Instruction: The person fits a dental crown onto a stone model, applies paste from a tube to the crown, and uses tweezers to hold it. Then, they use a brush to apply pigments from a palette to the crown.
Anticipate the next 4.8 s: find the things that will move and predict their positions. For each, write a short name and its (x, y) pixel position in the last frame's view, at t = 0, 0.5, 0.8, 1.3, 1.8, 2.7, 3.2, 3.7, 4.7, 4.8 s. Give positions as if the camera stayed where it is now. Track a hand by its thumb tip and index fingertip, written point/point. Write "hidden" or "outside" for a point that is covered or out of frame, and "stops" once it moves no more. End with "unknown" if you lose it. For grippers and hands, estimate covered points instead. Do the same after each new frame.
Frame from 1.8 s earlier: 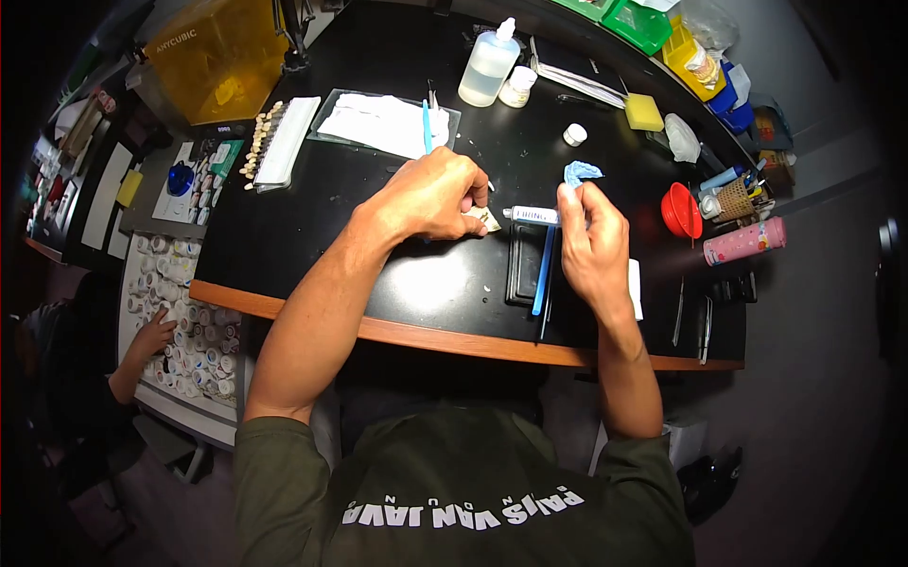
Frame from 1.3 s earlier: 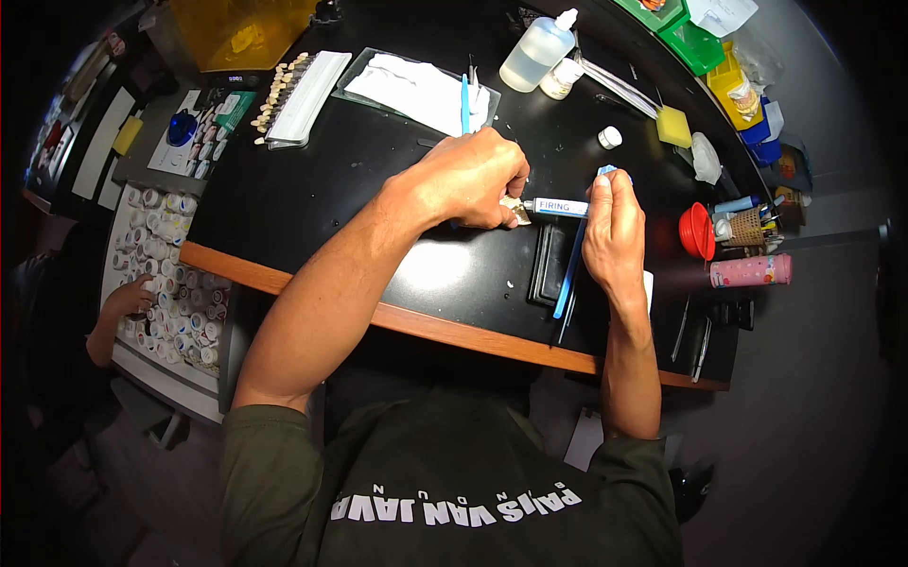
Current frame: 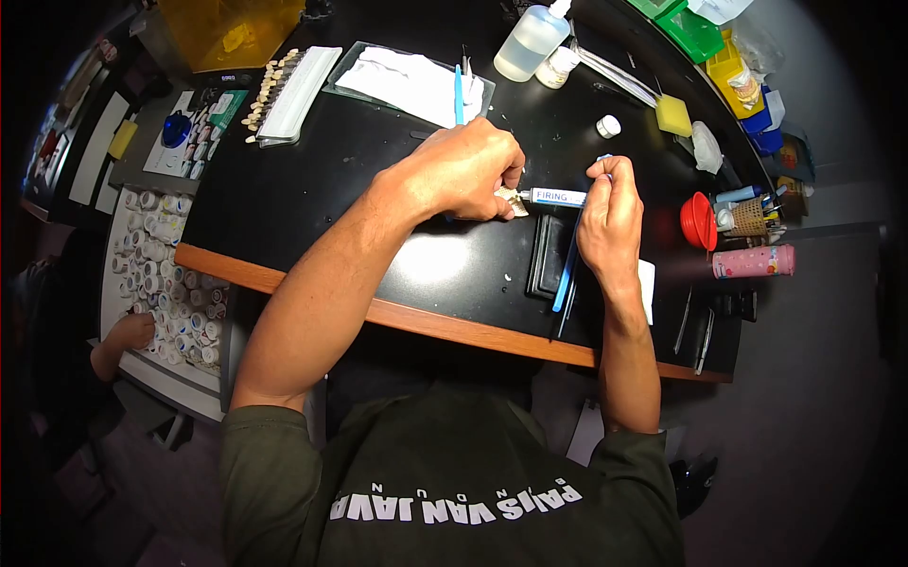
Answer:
left hand: (501, 216)/(498, 193) (501, 215)/(499, 192) (503, 217)/(499, 192) (504, 215)/(498, 192) (502, 215)/(499, 192) (504, 216)/(499, 192) (503, 216)/(503, 195) (502, 216)/(503, 195) (491, 214)/(486, 175) (491, 219)/(486, 175)

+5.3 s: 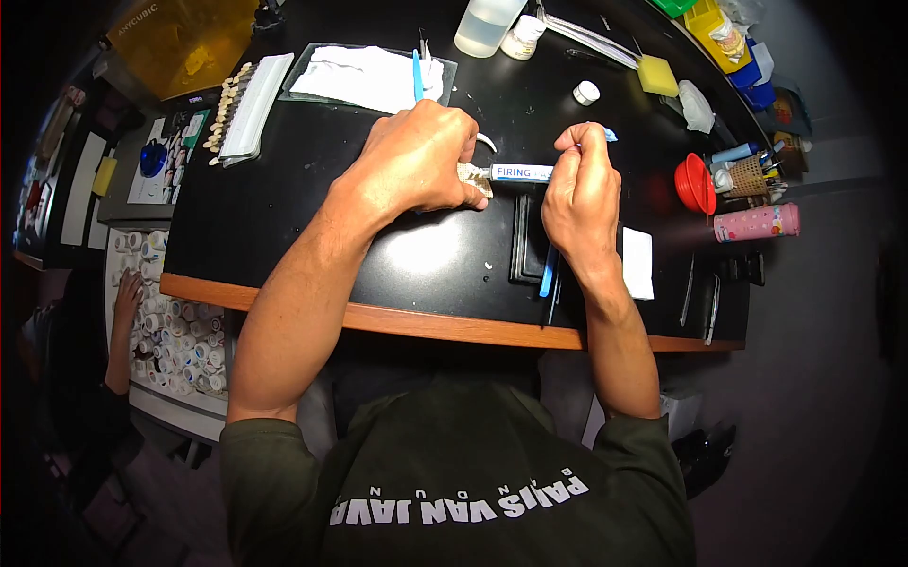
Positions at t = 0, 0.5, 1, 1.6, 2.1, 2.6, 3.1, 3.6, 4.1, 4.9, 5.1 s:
white and blue firing paste syringe: (525, 173) (522, 172) (526, 176) (622, 193) (614, 357) (578, 372) (578, 381) (548, 393) (374, 220) (382, 218) (382, 220)
small blue syringe cap: hidden hidden hidden (414, 208) (431, 215) (447, 242) (453, 250) (446, 284) (358, 169) (372, 173) (372, 172)
left hand: (470, 202)/(447, 166) (472, 204)/(447, 166) (475, 209)/(451, 165) (410, 212)/(425, 186) (414, 199)/(432, 188) (422, 226)/(434, 219) (432, 249)/(443, 234) (435, 294)/(445, 246) (366, 206)/(341, 184) (376, 201)/(344, 177) (376, 202)/(344, 178)
right hand: (571, 147)/(564, 142) (570, 146)/(563, 142) (572, 148)/(565, 143) (631, 169)/(609, 168) (538, 312)/(559, 280) (510, 311)/(534, 281) (514, 315)/(539, 292) (508, 332)/(468, 360) (631, 281)/(639, 270) (618, 287)/(628, 295) (622, 291)/(629, 302)

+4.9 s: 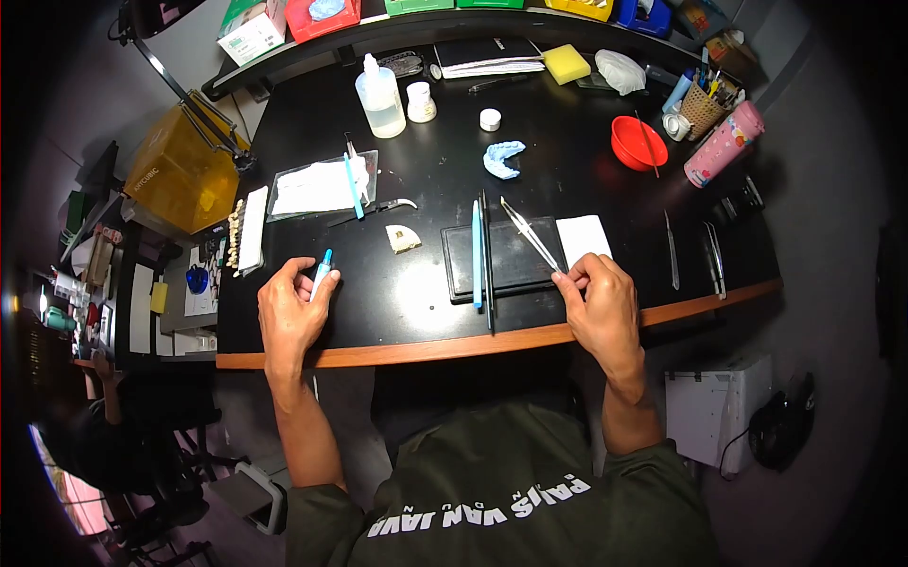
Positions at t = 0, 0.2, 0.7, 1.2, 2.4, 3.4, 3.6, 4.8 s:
metal locking tweezers: (533, 238) (538, 238) (466, 204) (421, 175) (358, 127) (367, 137) (369, 135) (383, 136)
small white dental crown: (502, 200) (511, 196) (430, 155) hidden hidden hidden hidden hidden
black rectangular palette lid: (502, 258) (502, 258) (502, 258) (502, 258) (517, 256) (527, 186) (525, 178) (495, 184)
black paint brush with metal ferrule: (488, 262) (488, 262) (488, 262) (488, 262) (488, 262) (488, 262) (488, 262) (468, 174)
left hand: (333, 274)/(312, 265) (333, 275)/(311, 265) (441, 238)/(452, 230) (417, 163)/(426, 155) (338, 144)/(350, 141) (352, 151)/(362, 147) (352, 152)/(362, 148) (362, 157)/(371, 155)
right hand: (558, 276)/(574, 280) (563, 278)/(576, 286) (500, 261)/(512, 274) (497, 210)/(503, 214) (540, 287)/(496, 192) (546, 223)/(516, 134) (544, 208)/(514, 126) (480, 165)/(483, 162)

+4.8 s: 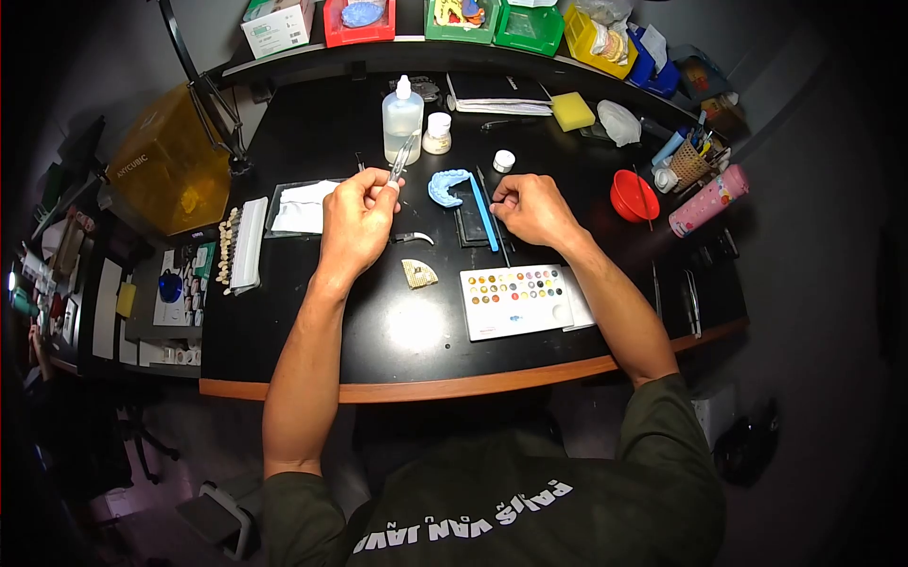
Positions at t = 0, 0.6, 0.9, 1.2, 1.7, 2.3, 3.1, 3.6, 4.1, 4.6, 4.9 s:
metal locking tweezers: (399, 163) (401, 166) (404, 164) (404, 169) (412, 174) (432, 203) (427, 216) (430, 218) stops
small white dental crown: hidden hidden hidden hidden hidden (444, 182) (457, 189) (459, 193) (465, 199) stops
black paint brush with metal ferrule: (498, 218) (496, 211) (491, 203) (488, 194) (500, 174) (625, 306) (627, 306) (620, 331) (627, 328) (611, 304) (620, 316)
left hand: (391, 185)/(398, 184) (394, 185)/(400, 187) (395, 187)/(402, 187) (396, 189)/(404, 187) (403, 195)/(406, 196) (424, 213)/(427, 226) (434, 224)/(421, 233) (439, 230)/(425, 236) (437, 234)/(433, 222) (438, 235)/(433, 223) (445, 233)/(437, 218)
right hand: (498, 208)/(499, 204) (501, 209)/(509, 213) (495, 212)/(500, 205) (495, 210)/(502, 201) (501, 185)/(512, 187) (607, 307)/(612, 282) (620, 303)/(611, 287) (611, 318)/(612, 317) (621, 309)/(615, 322) (594, 287)/(594, 293) (605, 306)/(606, 302)

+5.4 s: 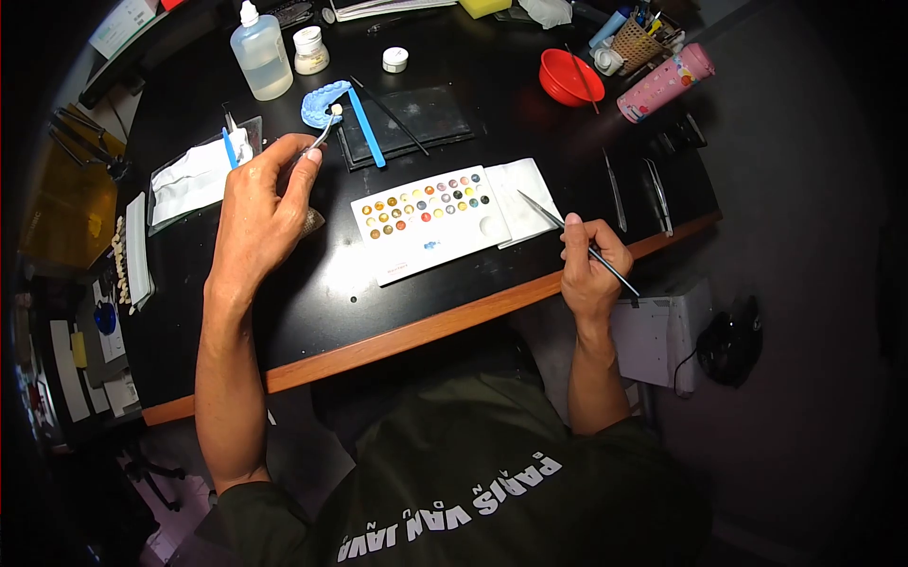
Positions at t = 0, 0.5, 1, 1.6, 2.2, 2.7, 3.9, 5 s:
metal locking tweezers: (318, 142) (312, 137) (317, 141) (328, 143) (329, 146) (331, 148) (331, 152) (338, 168)
small white dental crown: (336, 109) (331, 111) (334, 114) (349, 118) (351, 120) (353, 124) (355, 131) (349, 143)
black paint brush with metal ferrule: (579, 242) (560, 252) (575, 263) (572, 262) (566, 263) (568, 259) (575, 244) (441, 197)
left hand: (315, 153)/(314, 155) (302, 150)/(302, 151) (313, 153)/(316, 146) (319, 154)/(318, 159) (321, 155)/(317, 161) (321, 158)/(318, 163) (318, 162)/(313, 176) (326, 189)/(326, 177)
right hand: (567, 219)/(571, 247) (547, 234)/(553, 240) (564, 244)/(559, 228) (534, 242)/(531, 237) (529, 242)/(525, 243) (535, 239)/(528, 237) (547, 226)/(532, 218) (412, 180)/(394, 164)

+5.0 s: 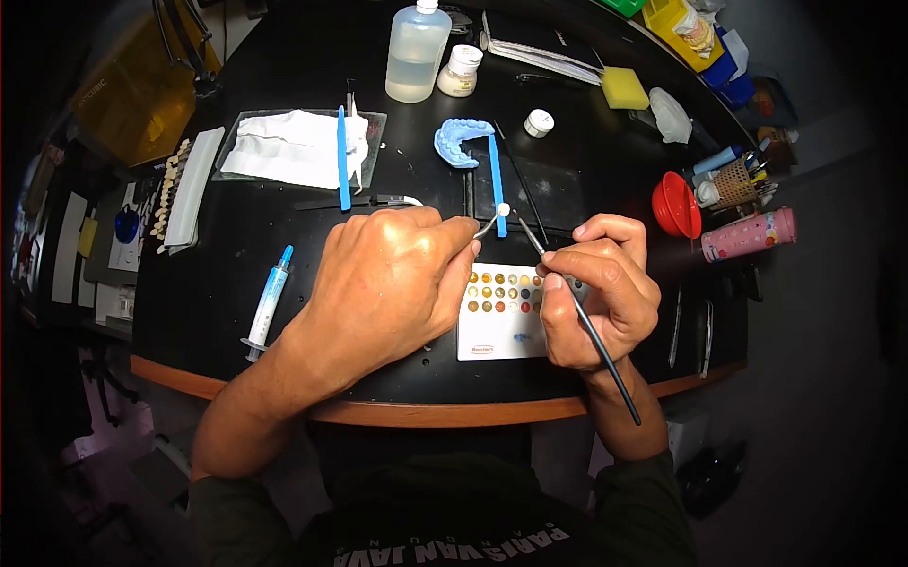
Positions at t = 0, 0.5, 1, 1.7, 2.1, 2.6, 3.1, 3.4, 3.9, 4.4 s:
black paint brush with metal ferrule: (579, 316) (580, 306) (568, 308) (564, 304) (565, 305) (568, 307) (570, 307) (567, 306) (567, 308) (576, 311)
right hand: (554, 282)/(549, 263) (546, 270)/(548, 254) (542, 269)/(542, 259) (537, 270)/(536, 258) (542, 271)/(538, 259) (542, 269)/(540, 257) (540, 270)/(538, 259) (540, 271)/(537, 260) (537, 273)/(536, 262) (545, 276)/(543, 263)

